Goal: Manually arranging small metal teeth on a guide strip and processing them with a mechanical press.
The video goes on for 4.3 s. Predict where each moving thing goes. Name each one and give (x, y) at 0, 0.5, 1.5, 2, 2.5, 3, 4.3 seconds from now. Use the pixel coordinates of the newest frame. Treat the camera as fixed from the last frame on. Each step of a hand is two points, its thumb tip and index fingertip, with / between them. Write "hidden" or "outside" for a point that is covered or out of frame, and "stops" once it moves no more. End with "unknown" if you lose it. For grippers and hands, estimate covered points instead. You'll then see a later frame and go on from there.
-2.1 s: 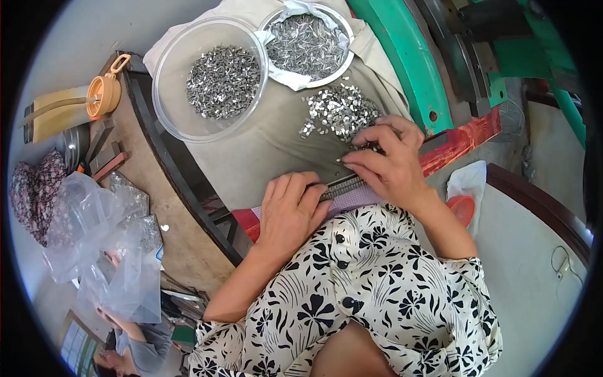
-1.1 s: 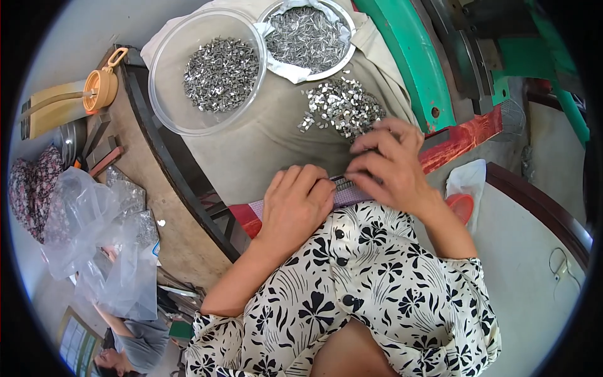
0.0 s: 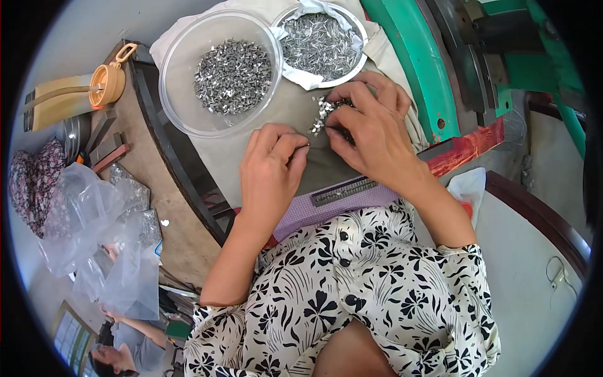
left hand: (300, 150)/(300, 142) (288, 151)/(293, 139) (295, 141)/(292, 138) (304, 162)/(301, 156) (343, 195)/(345, 189) (295, 172)/(293, 166) (308, 185)/(307, 178)
right hand: (337, 136)/(339, 128) (358, 191)/(355, 185) (368, 190)/(367, 188) (345, 137)/(343, 131) (374, 173)/(378, 166) (360, 194)/(359, 189) (331, 134)/(332, 129)

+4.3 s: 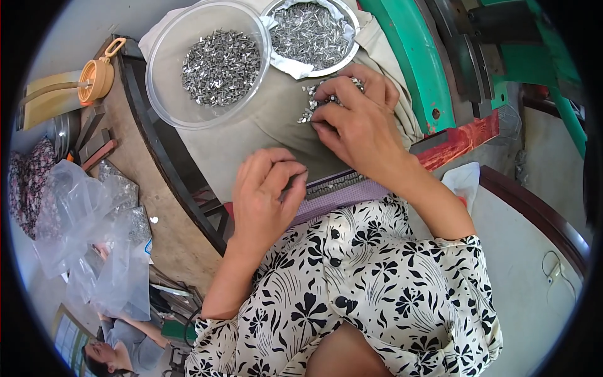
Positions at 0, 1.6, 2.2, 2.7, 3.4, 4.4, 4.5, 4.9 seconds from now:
dark slotted metal guide strip: (333, 185) (327, 178) (342, 171) (347, 176) (344, 174) (336, 175) stops
left hand: (299, 178)/(297, 170) (313, 193)/(310, 175) (333, 184)/(333, 176) (335, 184)/(334, 177) (335, 186)/(333, 176) (322, 190)/(322, 175) stops
right hand: (323, 126)/(323, 120) (340, 133)/(342, 126) (355, 181)/(354, 172) (323, 124)/(325, 117) (332, 136)/(333, 130) (354, 187)/(352, 178) stops

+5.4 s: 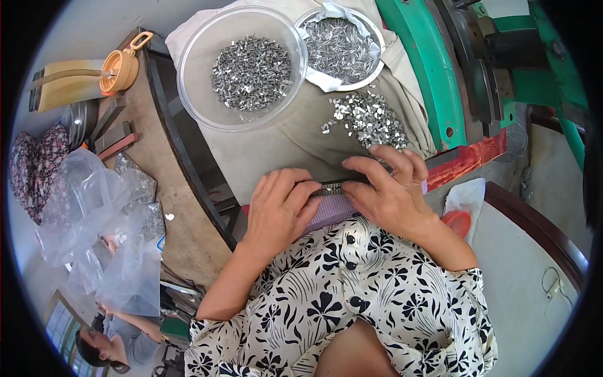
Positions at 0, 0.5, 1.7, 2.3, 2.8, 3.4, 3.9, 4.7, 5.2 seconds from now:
dark slotted metal guide strip: (333, 188) (339, 187) (341, 187) (349, 185) (347, 186) (351, 182) (342, 183) stops
pinch of thin metal pins: hidden hidden hidden hidden hidden hidden (329, 62) (370, 34) (361, 32)
left hand: (317, 201)/(315, 187) (323, 200)/(321, 189) (321, 201)/(318, 182) (321, 204)/(325, 186) (317, 203)/(321, 184) (327, 194)/(326, 175) (337, 146)/(343, 132) (361, 39)/(358, 28) (346, 36)/(345, 34)
right hand: (354, 194)/(353, 190) (359, 196)/(358, 192) (373, 195)/(374, 183) (375, 194)/(375, 181) (373, 146)/(374, 137) (316, 74)/(317, 65) (332, 65)/(334, 61) (373, 27)/(362, 30) (359, 31)/(345, 39)

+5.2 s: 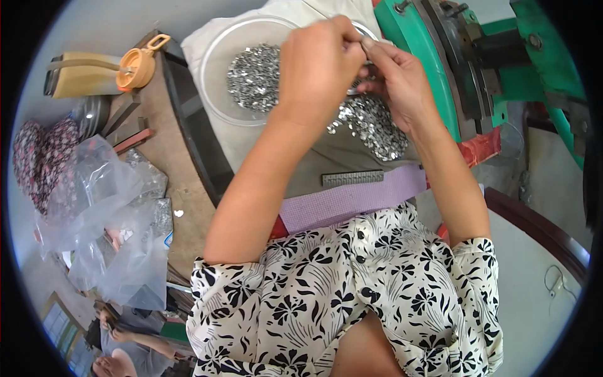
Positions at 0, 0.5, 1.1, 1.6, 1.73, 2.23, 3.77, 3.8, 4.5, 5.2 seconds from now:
pinch of thin metal pins: (363, 41) (350, 35) (342, 159) (337, 159) (335, 160) (320, 176) (328, 176) (328, 176) (342, 174) (356, 161)
left hand: (350, 44)/(350, 43) (342, 49)/(337, 42) (325, 196)/(327, 176) (318, 198)/(315, 179) (317, 196)/(315, 180) (319, 196)/(316, 182) stops
right hand: (362, 40)/(349, 48) (353, 37)/(345, 43) (348, 161)/(350, 156) (344, 162)/(346, 156) (341, 163)/(342, 158) (327, 180)/(330, 172) (337, 179)/(339, 172) (337, 180)/(339, 172) (349, 180)/(351, 170) (362, 170)/(363, 160)

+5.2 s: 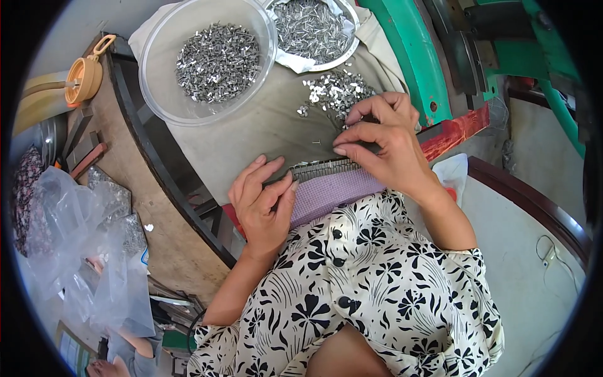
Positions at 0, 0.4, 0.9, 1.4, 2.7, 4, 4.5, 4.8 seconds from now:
pinch of thin metal pins: (334, 147) (316, 146) (320, 147) (322, 146) (360, 135) (329, 143) (314, 143) (336, 137)
right hand: (341, 156)/(341, 145) (331, 153)/(325, 144) (330, 151)/(328, 144) (334, 152)/(329, 142) (359, 140)/(360, 133) (340, 146)/(341, 139) (332, 146)/(327, 140) (344, 142)/(345, 133)

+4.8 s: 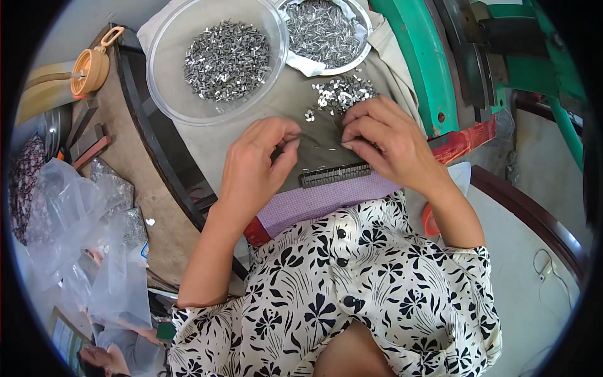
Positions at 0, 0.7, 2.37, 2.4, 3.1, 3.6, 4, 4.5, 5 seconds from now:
pinch of thin metal pins: (343, 142) (354, 136) (353, 153) (353, 154) (344, 158) (336, 152) (333, 153) (372, 140) (360, 162)
left hand: (291, 145)/(291, 134) (344, 138)/(330, 111) (318, 190)/(332, 175) (318, 190)/(332, 175) (286, 195)/(278, 182) (294, 163)/(296, 151) (304, 154)/(304, 147) (308, 150)/(304, 144) (307, 142)/(307, 137)
right hand: (351, 148)/(352, 139) (357, 138)/(350, 134) (362, 153)/(365, 147) (363, 157)/(365, 150) (357, 165)/(354, 155) (347, 153)/(350, 147) (343, 154)/(349, 147) (375, 147)/(379, 144) (366, 166)/(367, 158)

